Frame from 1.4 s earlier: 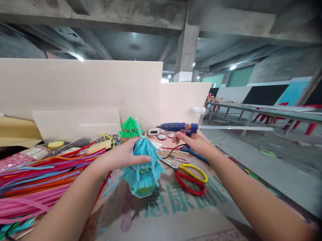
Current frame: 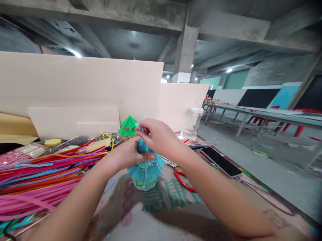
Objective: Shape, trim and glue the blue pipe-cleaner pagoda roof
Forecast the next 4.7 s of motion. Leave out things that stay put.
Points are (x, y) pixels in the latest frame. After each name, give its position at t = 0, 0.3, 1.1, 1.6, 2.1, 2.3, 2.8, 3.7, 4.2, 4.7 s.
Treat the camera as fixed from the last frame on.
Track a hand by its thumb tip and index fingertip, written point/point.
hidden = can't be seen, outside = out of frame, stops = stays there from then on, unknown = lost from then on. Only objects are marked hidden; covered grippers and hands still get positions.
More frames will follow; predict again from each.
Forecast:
blue pipe-cleaner pagoda: (145, 165) (145, 163) (146, 163) (146, 163) (146, 163) (145, 163) (146, 163) (146, 162) (151, 167) (154, 167)
dark blue hot glue gun: hidden hidden hidden hidden (160, 140) (160, 140) (160, 140) (160, 140) (162, 139) (167, 132)
left hand: (154, 156)/(147, 145) (142, 143)/(141, 125) (150, 142)/(151, 131) (149, 142)/(151, 131) (150, 142)/(150, 132) (149, 141)/(149, 132) (150, 143)/(151, 133) (150, 143)/(146, 127) (148, 155)/(153, 135) (153, 156)/(154, 137)
right hand: (138, 132)/(140, 133) (148, 134)/(146, 133) (155, 136)/(156, 135) (154, 136)/(156, 137) (159, 136)/(158, 140) (159, 137)/(154, 138) (154, 132)/(153, 134) (161, 128)/(163, 130) (165, 144)/(167, 137) (166, 135)/(168, 135)

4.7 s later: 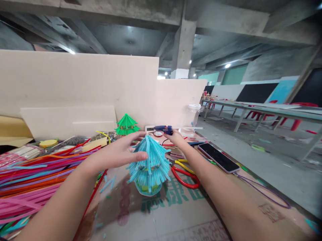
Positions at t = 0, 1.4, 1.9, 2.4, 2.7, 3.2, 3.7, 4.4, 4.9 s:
blue pipe-cleaner pagoda: (149, 165) (140, 159) (140, 159) (140, 159) (140, 158) (141, 158) (142, 158) (142, 159) (144, 161)
dark blue hot glue gun: (164, 129) (164, 124) (164, 124) (165, 124) (168, 118) (160, 138) stops
left hand: (147, 154)/(150, 135) (140, 151)/(140, 134) (140, 151)/(140, 133) (140, 151)/(139, 133) (140, 151)/(138, 132) (141, 151)/(140, 134) (143, 151)/(139, 133) (146, 151)/(145, 135) (143, 145)/(144, 126)
right hand: (164, 133)/(165, 132) (160, 133)/(159, 131) (159, 134)/(157, 130) (159, 133)/(156, 129) (164, 124)/(166, 131) (160, 141)/(162, 139) (165, 137)/(169, 137) (151, 135)/(150, 135) (151, 133)/(150, 135)

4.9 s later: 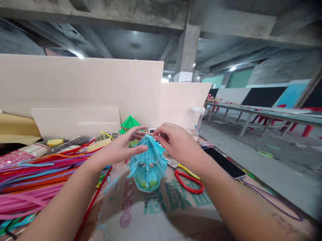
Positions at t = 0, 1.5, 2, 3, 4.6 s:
left hand: (147, 147)/(148, 129) (149, 141)/(148, 129) (150, 142)/(150, 133) (148, 140)/(148, 131) (144, 144)/(147, 137)
right hand: (155, 136)/(154, 138) (156, 139)/(155, 140) (162, 132)/(160, 133) (162, 149)/(152, 138) (166, 143)/(167, 141)

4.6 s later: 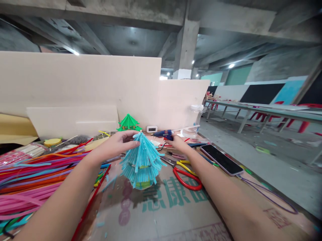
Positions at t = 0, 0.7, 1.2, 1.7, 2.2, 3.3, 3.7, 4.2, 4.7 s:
dark blue hot glue gun: (164, 135) (169, 123) (167, 124) (165, 125) (166, 125) (160, 139) (160, 140) (162, 141) (160, 136)
left hand: (142, 142)/(146, 135) (140, 142)/(143, 136) (140, 142)/(142, 137) (140, 141)/(142, 137) (140, 142)/(143, 137) (132, 141)/(140, 130) (140, 155)/(141, 138) (140, 152)/(141, 136) (140, 151)/(141, 137)
right hand: (165, 140)/(166, 139) (167, 130)/(165, 136) (162, 133)/(162, 134) (160, 134)/(157, 130) (161, 133)/(157, 129) (161, 142)/(162, 141) (162, 144)/(164, 141) (164, 144)/(165, 141) (161, 140)/(162, 137)

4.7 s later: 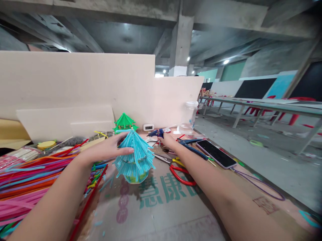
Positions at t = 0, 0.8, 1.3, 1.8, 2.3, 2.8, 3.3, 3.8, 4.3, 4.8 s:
dark blue hot glue gun: (156, 133) (150, 128) (152, 132) (152, 132) hidden hidden hidden hidden hidden hidden
left hand: (135, 150)/(136, 135) (135, 150)/(138, 135) (136, 150)/(138, 133) (137, 149)/(136, 134) (140, 148)/(138, 135) (136, 135)/(133, 121) (140, 137)/(138, 127) (133, 128)/(136, 127) (132, 128)/(136, 128) (132, 129)/(134, 130)
right hand: (158, 138)/(159, 135) (149, 134)/(150, 132) (153, 137)/(154, 134) (157, 130)/(160, 133) (131, 135)/(131, 135) (144, 129)/(142, 132) (148, 125)/(144, 127) (145, 128)/(141, 131) (143, 129)/(140, 131) (140, 128)/(139, 130)

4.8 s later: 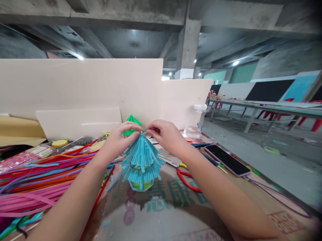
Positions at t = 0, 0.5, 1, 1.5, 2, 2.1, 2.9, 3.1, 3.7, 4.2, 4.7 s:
left hand: (141, 132)/(143, 133) (137, 132)/(142, 133) (145, 142)/(140, 132) (143, 137)/(143, 129) (129, 129)/(131, 132) (127, 129)/(127, 133) (123, 122)/(122, 133) (130, 126)/(128, 124) (144, 130)/(145, 133) (144, 131)/(145, 134) (146, 132)/(144, 137)

